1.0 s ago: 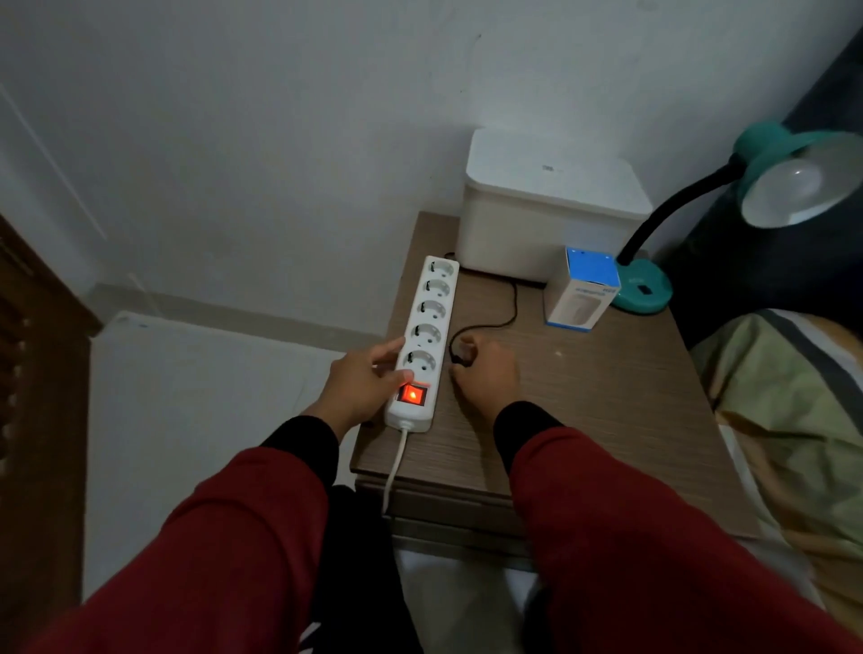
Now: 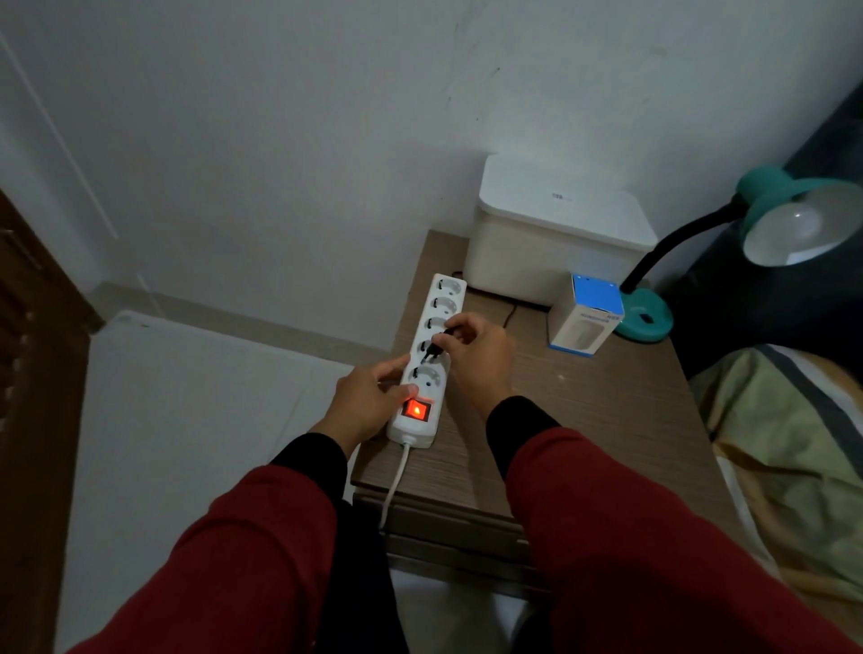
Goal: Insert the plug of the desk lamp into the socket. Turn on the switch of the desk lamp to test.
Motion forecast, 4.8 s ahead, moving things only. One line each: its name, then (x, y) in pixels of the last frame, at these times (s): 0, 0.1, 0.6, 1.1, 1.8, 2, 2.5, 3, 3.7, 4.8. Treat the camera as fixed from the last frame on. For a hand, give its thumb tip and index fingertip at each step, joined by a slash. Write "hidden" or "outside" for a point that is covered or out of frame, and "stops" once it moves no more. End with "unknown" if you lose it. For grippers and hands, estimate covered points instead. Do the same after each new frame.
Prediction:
left hand: (416, 384)/(413, 349) (416, 384)/(413, 350) (416, 384)/(411, 349) (415, 383)/(410, 351) (417, 385)/(414, 358) (424, 386)/(404, 378) (489, 300)/(464, 286) (642, 272)/(619, 270) (655, 348)/(643, 312) (644, 344)/(634, 309)
right hand: (436, 336)/(443, 325) (438, 333)/(443, 322) (434, 335)/(437, 324) (425, 344)/(429, 332) (456, 366)/(441, 328) (480, 375)/(480, 352) (584, 332)/(600, 316) (722, 319)/(734, 310) (674, 349)/(670, 334) (648, 341)/(652, 322)

